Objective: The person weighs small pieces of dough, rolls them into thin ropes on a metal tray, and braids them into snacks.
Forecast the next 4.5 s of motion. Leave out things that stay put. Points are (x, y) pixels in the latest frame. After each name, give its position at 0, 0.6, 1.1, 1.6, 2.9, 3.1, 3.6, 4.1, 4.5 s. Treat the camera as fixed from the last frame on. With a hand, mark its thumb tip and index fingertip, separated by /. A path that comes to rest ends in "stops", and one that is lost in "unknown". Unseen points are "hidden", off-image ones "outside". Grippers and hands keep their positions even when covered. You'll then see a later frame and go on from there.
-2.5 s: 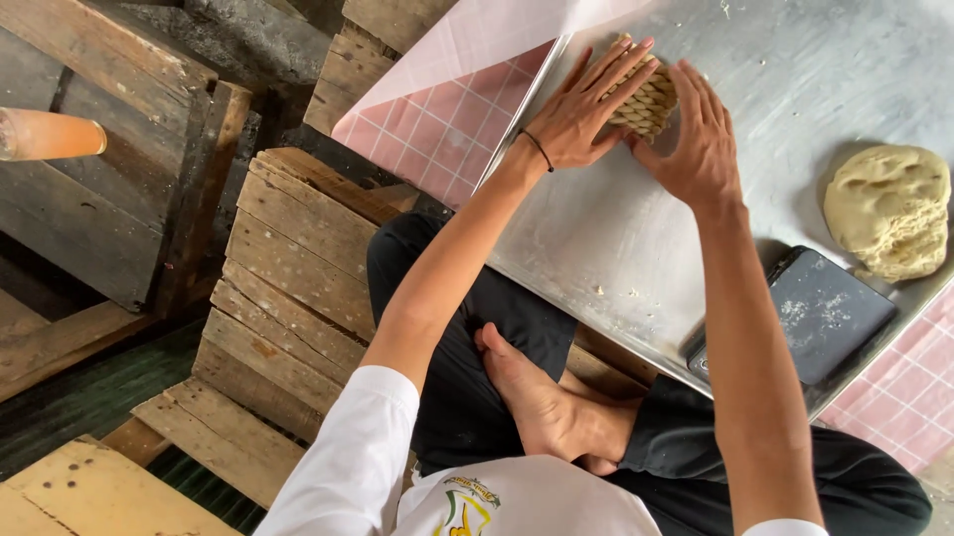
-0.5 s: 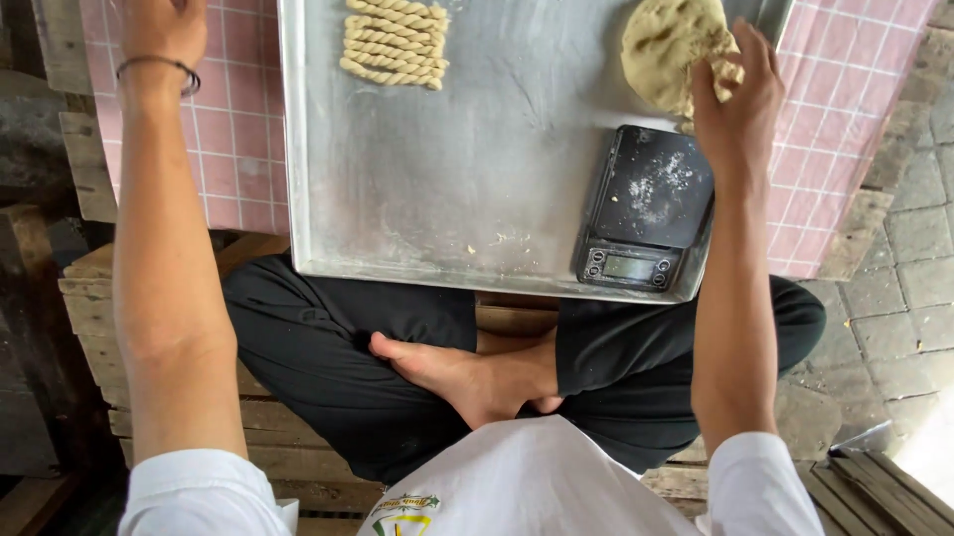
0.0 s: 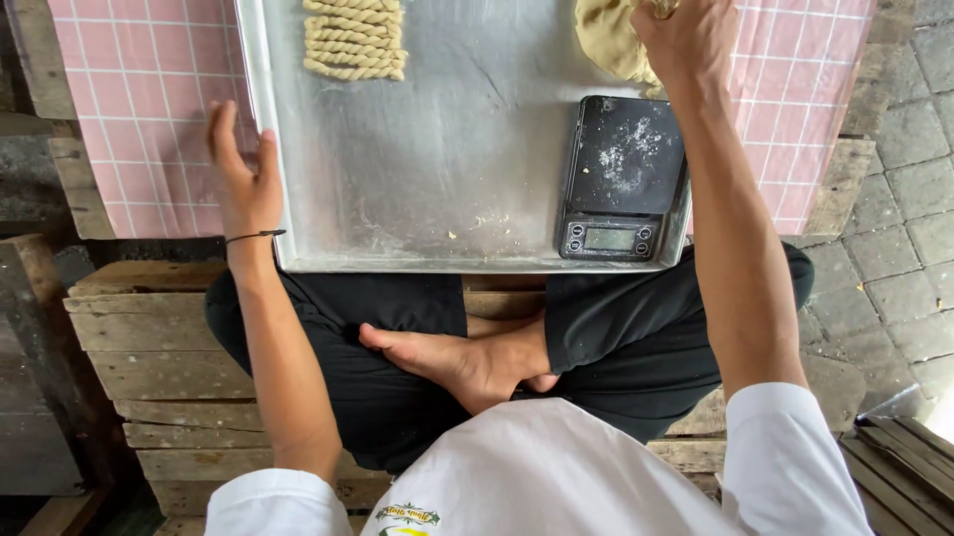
left hand: (260, 129)/(227, 100) (278, 134)/(248, 106) (288, 137)/(262, 106) (291, 145)/(261, 116) (292, 150)/(262, 119) (292, 150)/(264, 120) (292, 151)/(265, 123) (294, 170)/(266, 139) (295, 167)/(265, 141)
right hand: (649, 8)/outside (675, 21)/outside (644, 154)/(648, 140) (711, 144)/(706, 134) (656, 24)/outside (655, 25)/(670, 17) (658, 122)/(652, 122) (653, 161)/(647, 150) (690, 247)/(695, 228)

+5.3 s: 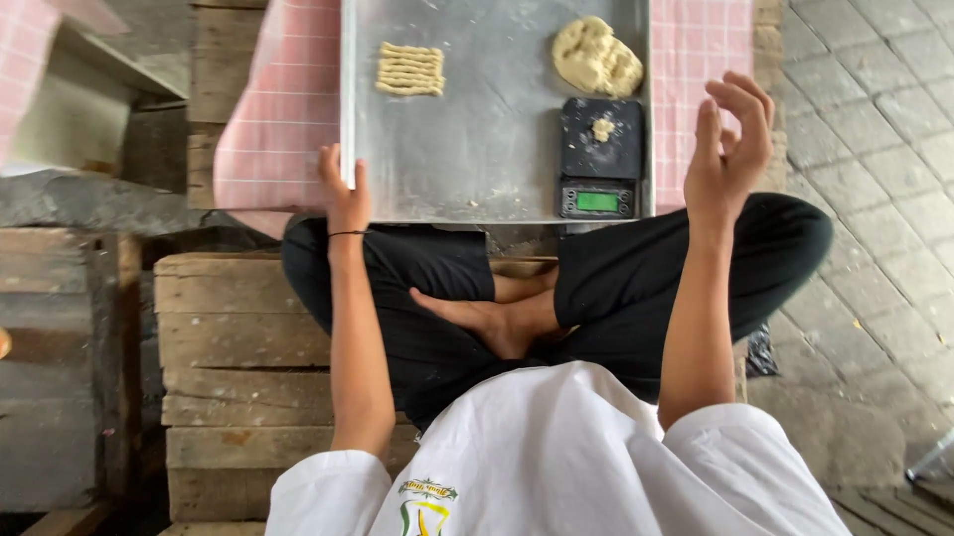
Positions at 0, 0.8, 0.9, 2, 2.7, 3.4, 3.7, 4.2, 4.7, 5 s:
small dough piece: (602, 130) (602, 130) (602, 130) (602, 130) (602, 130) (602, 130) (602, 130) (600, 127) (528, 201) (520, 218)
left hand: (358, 161)/(334, 144) (327, 148)/(319, 144) (324, 153)/(315, 150) (324, 153)/(323, 148) (319, 153)/(322, 148) (326, 145)/(328, 144) (324, 145)/(327, 144) (322, 148)/(324, 140) (526, 216)/(518, 184) (524, 225)/(519, 193)
right hand: (706, 97)/(704, 86) (625, 67)/(620, 54) (595, 70)/(603, 62) (624, 85)/(616, 89) (635, 97)/(630, 93) unknown

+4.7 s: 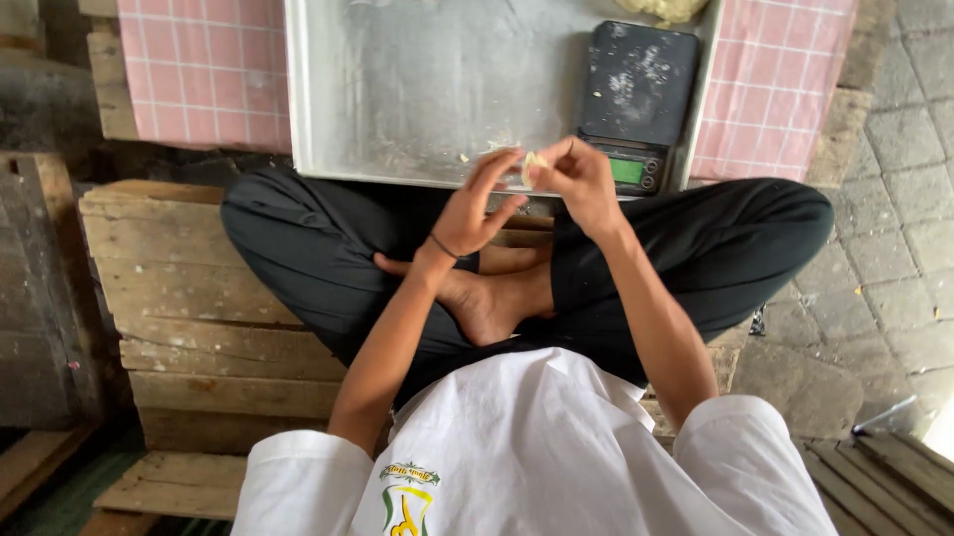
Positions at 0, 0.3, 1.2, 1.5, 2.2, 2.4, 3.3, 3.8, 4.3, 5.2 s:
small dough piece: (532, 168) (519, 189) (515, 195) (511, 196) (500, 189) (507, 185) (500, 192) (514, 186) (494, 193) (509, 196)
left hand: (526, 198)/(521, 155) (523, 206)/(522, 164) (515, 201)/(519, 185) (518, 207)/(531, 183) (510, 193)/(509, 182) (513, 200)/(519, 175) (505, 194)/(517, 186) (515, 197)/(531, 173) (501, 196)/(509, 188) (513, 200)/(515, 189)
right hand: (526, 169)/(537, 161) (514, 184)/(526, 172) (535, 184)/(512, 208) (508, 194)/(520, 216) (509, 192)/(507, 215) (519, 183)/(516, 220) (517, 180)/(502, 219) (508, 185)/(513, 215) (514, 180)/(494, 217) (521, 173)/(503, 218)

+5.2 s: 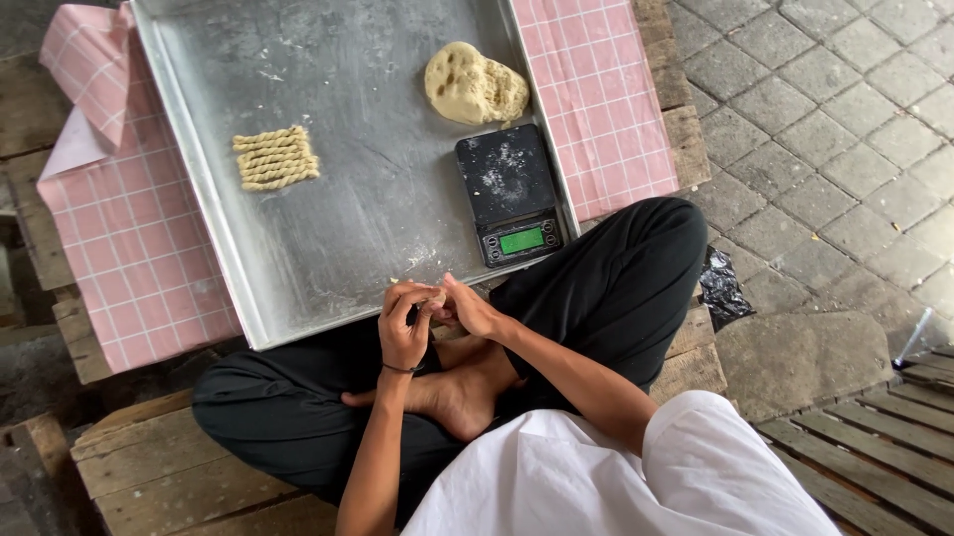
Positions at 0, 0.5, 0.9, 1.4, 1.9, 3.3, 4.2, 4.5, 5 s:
small dough piece: (437, 296) (436, 283) (431, 308) (429, 301) (438, 291) (417, 296) (421, 295) stops
left hand: (439, 299)/(437, 290) (440, 306)/(429, 265) (440, 311)/(442, 286) (427, 303)/(439, 294) (444, 307)/(444, 272) (412, 296)/(422, 280) (423, 295)/(423, 282) (408, 288)/(408, 271) (413, 289)/(408, 271)
right hand: (439, 274)/(441, 315) (436, 276)/(449, 302) (427, 297)/(454, 316) (423, 307)/(435, 321) (428, 297)/(452, 319) (428, 294)/(416, 294) (428, 294)/(428, 308) (417, 302)/(414, 277) (427, 300)/(410, 277)

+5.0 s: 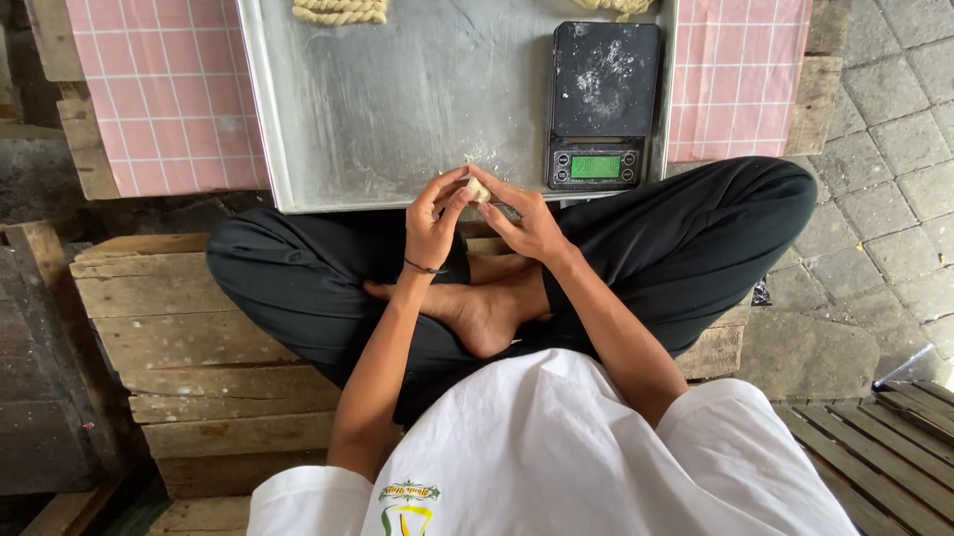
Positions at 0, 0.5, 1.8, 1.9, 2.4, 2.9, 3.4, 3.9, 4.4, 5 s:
small dough piece: (475, 189) (471, 197) (478, 187) (476, 184) (473, 187) (482, 201) (487, 196) (503, 198) (494, 200) (488, 195)
left hand: (468, 189)/(466, 167) (470, 187)/(466, 184) (478, 198)/(472, 162) (476, 195)/(472, 165) (482, 191)/(483, 172) (483, 201)/(493, 194) (490, 204)/(494, 179) (491, 218)/(504, 180) (506, 220)/(500, 179) (482, 204)/(493, 179)
right hand: (481, 205)/(470, 174) (470, 211)/(473, 180) (486, 197)/(479, 173) (482, 199)/(478, 173) (483, 193)/(481, 185) (489, 200)/(474, 214) (489, 195)/(484, 222) (495, 198)/(489, 220) (496, 189)/(490, 226) (502, 184)/(489, 204)

